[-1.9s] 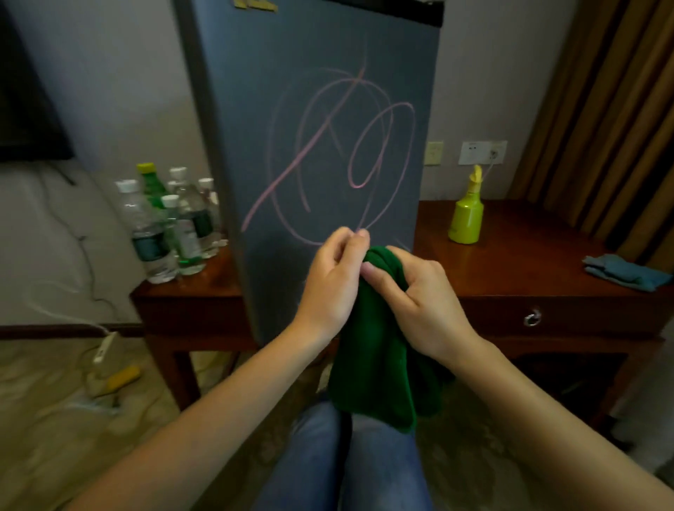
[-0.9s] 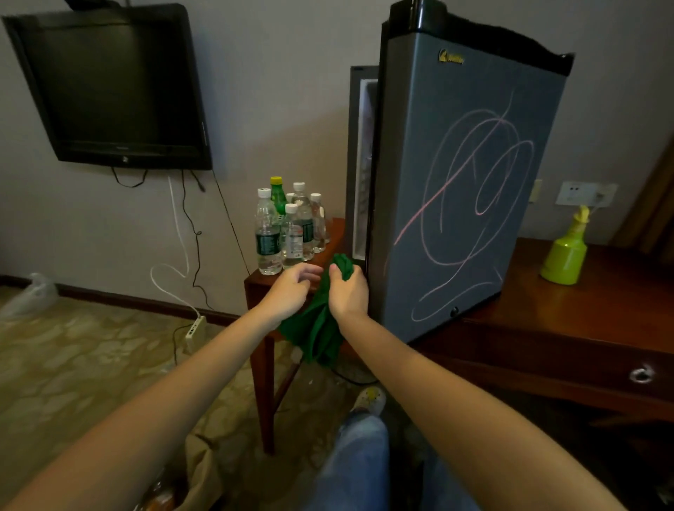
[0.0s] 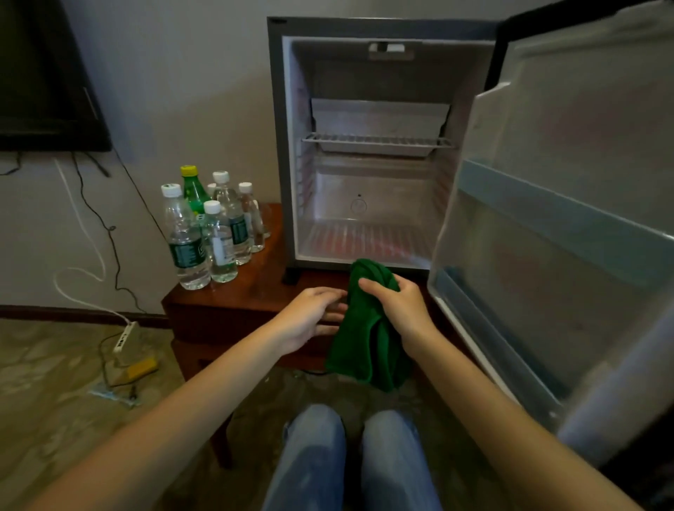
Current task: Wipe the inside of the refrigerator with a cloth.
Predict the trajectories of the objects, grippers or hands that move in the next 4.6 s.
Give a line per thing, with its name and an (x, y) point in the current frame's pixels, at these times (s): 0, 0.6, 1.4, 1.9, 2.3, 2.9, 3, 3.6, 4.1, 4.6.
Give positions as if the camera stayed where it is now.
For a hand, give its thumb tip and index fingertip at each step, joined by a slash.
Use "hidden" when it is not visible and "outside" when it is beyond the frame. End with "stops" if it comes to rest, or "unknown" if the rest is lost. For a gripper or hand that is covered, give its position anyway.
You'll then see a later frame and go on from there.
green cloth: (369, 332) (397, 285) (364, 258) (348, 227) (335, 243) (338, 233) (339, 234) (345, 235) (350, 240) (347, 249)
gray mini fridge door: (563, 237) (540, 209) (430, 246) stops
left hand: (342, 293)/(351, 296) (376, 244)/(391, 262) (336, 209)/(356, 223) (307, 239)/(287, 231) (304, 240)/(292, 230) stops
right hand: (358, 282)/(361, 275) (380, 253)/(381, 246) (366, 238)/(372, 219) (341, 231)/(324, 220) (314, 235)/(321, 235) (322, 224)/(323, 219) (323, 224)/(323, 220) (328, 228)/(327, 228) (334, 229)/(333, 232) (340, 240)/(338, 240)

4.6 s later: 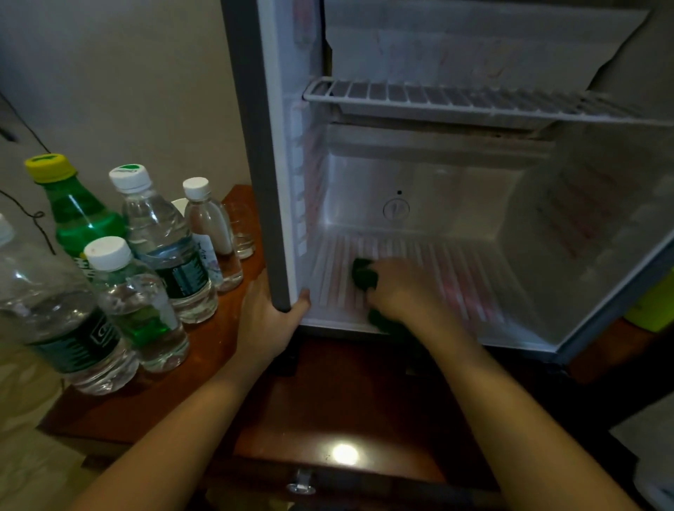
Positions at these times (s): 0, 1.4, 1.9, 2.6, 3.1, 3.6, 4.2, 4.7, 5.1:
green cloth: (383, 300) (437, 287) (394, 303) (381, 272) (401, 310) (391, 257) (376, 252) (365, 252) (383, 326)
right hand: (373, 284)/(368, 281) (432, 249)/(432, 252) (366, 280)/(366, 289) (348, 262)/(345, 261) (391, 278)/(372, 254) (365, 238)/(363, 236) (335, 241)/(330, 234) (335, 233)/(333, 228) (338, 301)/(324, 290)

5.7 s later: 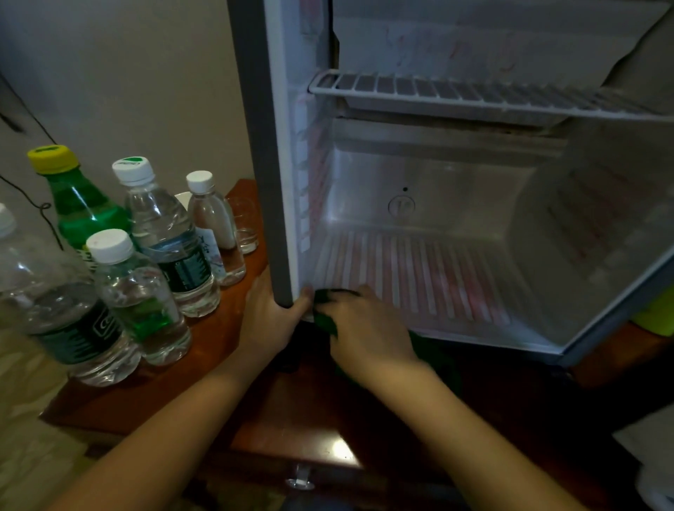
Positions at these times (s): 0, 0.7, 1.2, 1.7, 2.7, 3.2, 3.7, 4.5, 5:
green cloth: (384, 339) (451, 357) (456, 375) (459, 379) (463, 406) (428, 416) (368, 296) (395, 315) (395, 309)
left hand: (315, 285)/(299, 260) (315, 284)/(297, 261) (314, 284)/(298, 265) (313, 284)/(298, 266) (341, 303)/(321, 294) (431, 414)/(414, 364) (385, 272)/(375, 242) (434, 381)/(462, 319) (434, 364)/(458, 308)
right hand: (332, 314)/(317, 302) (420, 339)/(399, 295) (409, 364)/(383, 306) (434, 376)/(395, 313) (474, 346)/(438, 324) (461, 343)/(441, 335) (496, 323)/(491, 301) (508, 354)/(506, 330) (477, 353)/(471, 362)

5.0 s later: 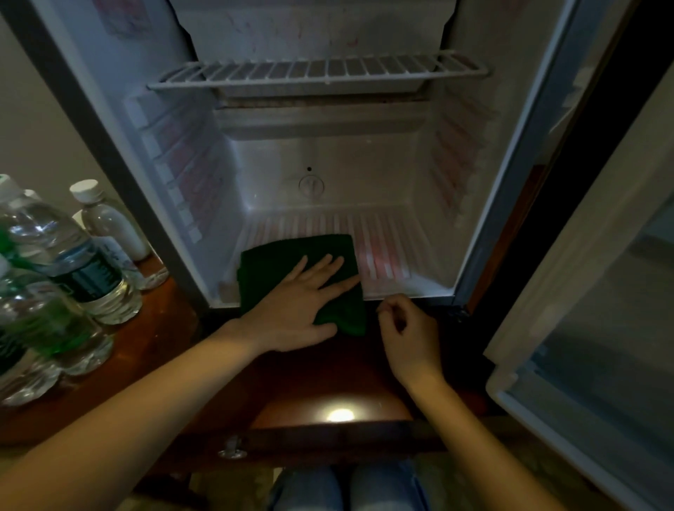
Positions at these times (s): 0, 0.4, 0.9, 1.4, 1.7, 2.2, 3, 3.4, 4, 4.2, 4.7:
green cloth: (299, 280) (313, 243) (310, 229) (308, 249) (313, 230) (330, 279) (340, 245) (343, 278) (323, 249) (344, 256) (365, 253)
left hand: (338, 322)/(359, 269) (351, 263)/(364, 236) (346, 231)/(352, 218) (346, 255)/(358, 234) (353, 217)/(350, 213) (374, 292)/(390, 268) (380, 246)/(385, 233) (379, 284)/(402, 275) (364, 247)/(374, 233) (379, 267)/(394, 251) (406, 259)/(412, 246)
right hand: (379, 306)/(374, 315) (360, 314)/(370, 329) (360, 312)/(370, 330) (359, 312)/(369, 328) (354, 312)/(366, 329) (359, 318)/(363, 333) (351, 319)/(365, 335) (351, 320)/(354, 319) (352, 317)/(361, 327) stops

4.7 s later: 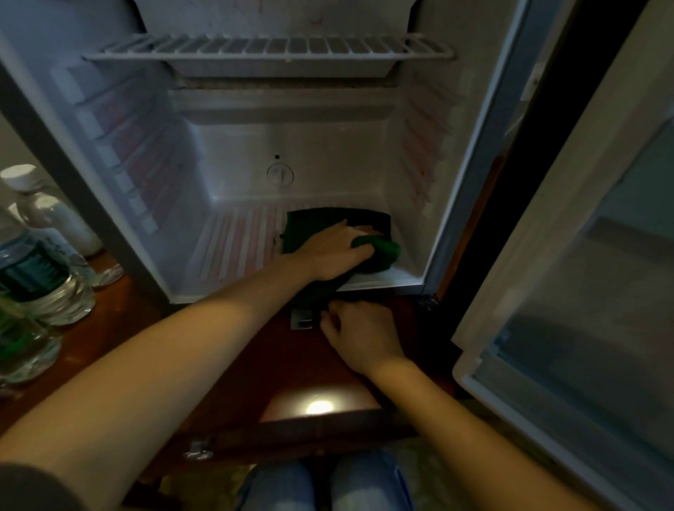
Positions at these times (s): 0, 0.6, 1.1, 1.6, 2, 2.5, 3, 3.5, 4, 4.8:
green cloth: (335, 244) (299, 263) (297, 220) (262, 265) (301, 223) (354, 247) (349, 235) (329, 306) (261, 357) (350, 338)
left hand: (376, 250)/(383, 237) (336, 275)/(350, 252) (334, 213)/(330, 208) (306, 253)/(303, 226) (341, 206)/(335, 200) (392, 260)/(401, 242) (388, 231)/(387, 213) (327, 263)/(340, 278) (199, 279)/(238, 278) (359, 368)/(347, 299)
right hand: (322, 310)/(331, 319) (322, 312)/(330, 318) (322, 308)/(332, 321) (322, 308)/(331, 320) (321, 315)/(334, 328) (321, 314)/(328, 311) (322, 309)/(331, 319) (316, 375)/(329, 385) (309, 338)/(287, 333) (364, 286)/(347, 279)

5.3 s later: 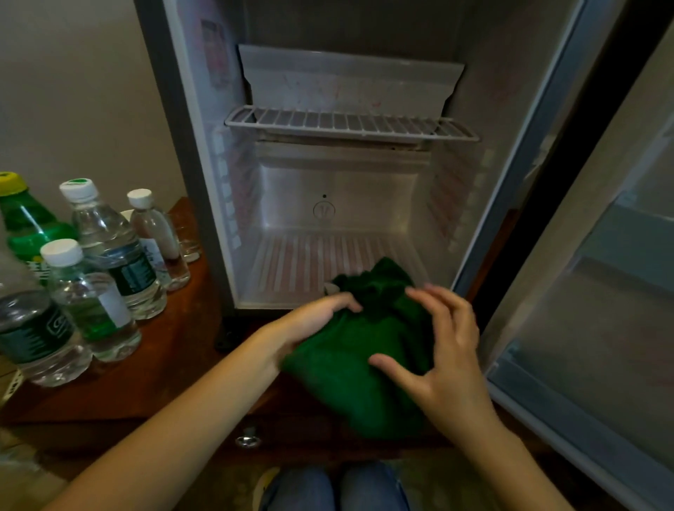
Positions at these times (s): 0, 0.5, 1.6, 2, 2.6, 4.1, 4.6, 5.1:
green cloth: (369, 353) (347, 404) (354, 264) (350, 295) (337, 286) (413, 280) (358, 253) (378, 257)
left hand: (364, 311)/(378, 322) (373, 393)/(396, 372) (242, 297)/(247, 301) (254, 286)/(225, 271) (251, 285)/(229, 269) (250, 285)/(233, 275) (251, 282)/(232, 279) (251, 285)/(236, 275)
right hand: (369, 354)/(401, 283) (340, 341)/(371, 320) (328, 258)/(320, 239) (325, 292)/(312, 261) (320, 298)/(315, 256) (404, 302)/(415, 281) (331, 246)/(329, 233) (368, 251)/(373, 240)

